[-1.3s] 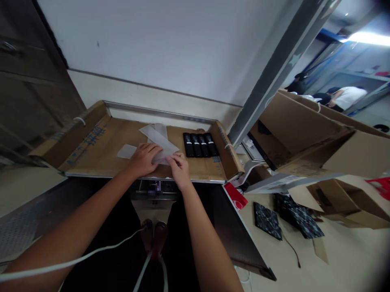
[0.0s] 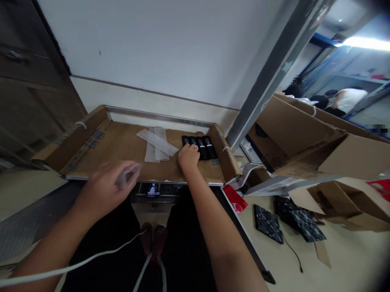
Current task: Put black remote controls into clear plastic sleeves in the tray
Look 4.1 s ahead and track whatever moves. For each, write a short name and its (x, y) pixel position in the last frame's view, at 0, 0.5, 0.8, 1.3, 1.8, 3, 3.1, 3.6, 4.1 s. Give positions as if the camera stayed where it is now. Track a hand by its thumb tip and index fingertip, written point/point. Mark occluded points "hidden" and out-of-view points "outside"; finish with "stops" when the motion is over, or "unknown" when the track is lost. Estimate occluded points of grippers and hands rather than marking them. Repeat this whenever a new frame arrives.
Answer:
clear plastic sleeve: (127, 174) (103, 215) (90, 237) (116, 223) (98, 232) (99, 233) (101, 229) (154, 230) (158, 224)
black remote control: (186, 144) (185, 145) (184, 145) (183, 186) (161, 229) (137, 243) (135, 244) (154, 232) (157, 221)

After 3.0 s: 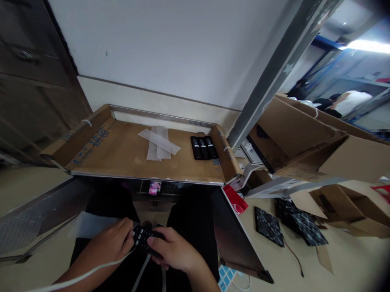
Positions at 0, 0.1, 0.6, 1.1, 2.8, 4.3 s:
clear plastic sleeve: (102, 226) (105, 222) (155, 225) (159, 219) hidden (102, 141)
black remote control: (139, 236) (137, 238) (155, 227) (159, 216) hidden (106, 137)
left hand: (131, 231)/(131, 239) (134, 233)/(133, 242) (152, 217)/(150, 230) (175, 263)/(168, 271) unknown
right hand: (146, 240)/(148, 247) (141, 238)/(139, 246) (159, 225)/(157, 220) (163, 223)/(159, 225) (171, 183)/(167, 185) (195, 149)/(198, 144)

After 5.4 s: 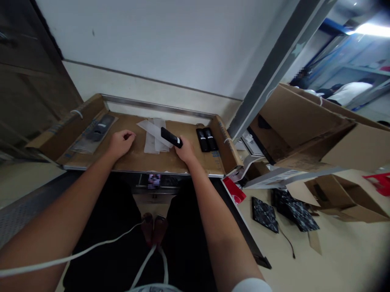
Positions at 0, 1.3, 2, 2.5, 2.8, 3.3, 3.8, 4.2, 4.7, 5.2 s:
clear plastic sleeve: (156, 133) (162, 201) (162, 219) (161, 217) (161, 216) (160, 218) (158, 221) (156, 226) stops
black remote control: (172, 139) (172, 200) (171, 198) (170, 198) (170, 198) (167, 200) (172, 201) (171, 229) stops
left hand: (134, 136)/(135, 137) (164, 224)/(163, 223) (162, 220)/(164, 221) (159, 217)/(162, 219) (158, 214)/(161, 219) (158, 219)/(162, 221) (155, 209)/(158, 212) (155, 210)/(158, 212) (156, 208)/(159, 210) (156, 210)/(161, 210)
right hand: (177, 145)/(175, 142) (167, 217)/(168, 211) (167, 219)/(166, 211) (166, 216)/(167, 209) (166, 214)/(167, 208) (165, 217)/(165, 210) (165, 208)/(167, 207) (169, 238)/(168, 234) (172, 235)/(168, 232) (167, 231)/(167, 231)

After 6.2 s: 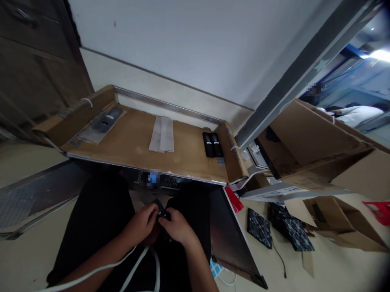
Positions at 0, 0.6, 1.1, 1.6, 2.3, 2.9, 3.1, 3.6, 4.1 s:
clear plastic sleeve: (153, 226) (155, 225) (161, 218) (160, 227) (145, 214) (142, 212) (144, 213) (105, 195) (116, 126)
black remote control: (163, 217) (162, 220) (162, 218) (158, 217) (145, 211) (141, 211) (143, 211) (106, 186) (120, 122)
left hand: (157, 212)/(158, 215) (157, 211)/(158, 216) (160, 213)/(159, 219) (147, 197)/(151, 203) (142, 196)/(141, 196) (138, 192)/(146, 193) (141, 196)/(151, 194) (116, 164)/(121, 165) (132, 124)/(128, 118)
right hand: (160, 219)/(159, 216) (162, 205)/(160, 212) (166, 202)/(158, 212) (157, 219)/(154, 216) (152, 235)/(148, 237) (149, 238)/(141, 239) (141, 240)/(134, 240) (147, 236)/(140, 233) (150, 229)/(146, 229)

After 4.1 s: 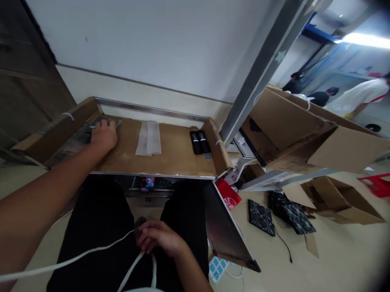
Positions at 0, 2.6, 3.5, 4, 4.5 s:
left hand: (117, 132)/(113, 126) (114, 149)/(114, 148) unknown

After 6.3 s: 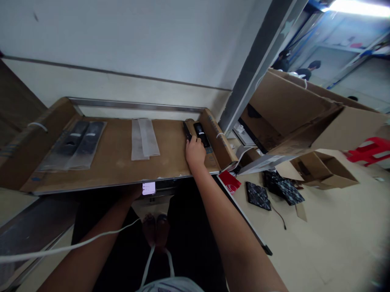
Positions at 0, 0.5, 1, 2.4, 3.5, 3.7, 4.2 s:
black remote control: (188, 135) (188, 135) (187, 135) (182, 140) (177, 144) (174, 148) (170, 149)
clear plastic sleeve: (149, 137) (149, 137) (149, 137) (149, 137) (133, 130) (135, 131) (138, 131)
right hand: (188, 141)/(192, 141) (192, 137)/(191, 138) (191, 137)/(189, 139) (190, 140)/(191, 140) (188, 143)/(186, 144) (183, 146)/(182, 146) (180, 146)/(180, 146)

